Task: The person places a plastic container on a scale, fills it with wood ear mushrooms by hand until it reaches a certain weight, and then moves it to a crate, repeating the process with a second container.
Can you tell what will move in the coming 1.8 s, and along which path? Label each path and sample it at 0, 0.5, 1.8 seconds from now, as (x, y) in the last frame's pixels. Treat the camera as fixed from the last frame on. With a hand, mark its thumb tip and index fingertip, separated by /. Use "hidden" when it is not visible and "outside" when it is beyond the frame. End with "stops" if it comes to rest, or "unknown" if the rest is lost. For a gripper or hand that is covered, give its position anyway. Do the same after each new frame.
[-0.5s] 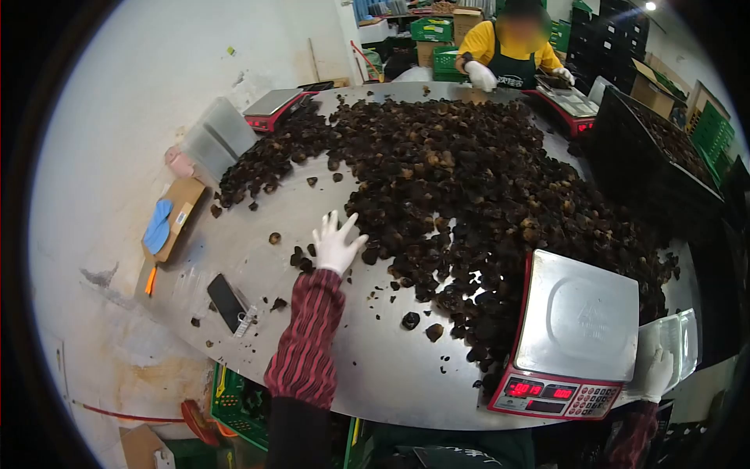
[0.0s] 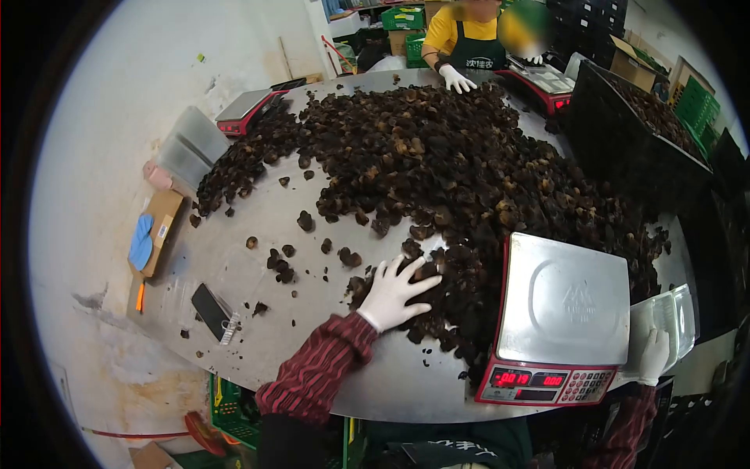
clear plastic clamshell container: (660, 328) (659, 330) (570, 302)
handful of wood ear mushrooms: (404, 295) (407, 305) (379, 333)
left hand: (426, 308)/(437, 280) (400, 315)/(400, 280) (350, 335)/(348, 328)
right hand: (654, 330)/(653, 336) (650, 344)/(652, 349) (616, 357)/(620, 360)

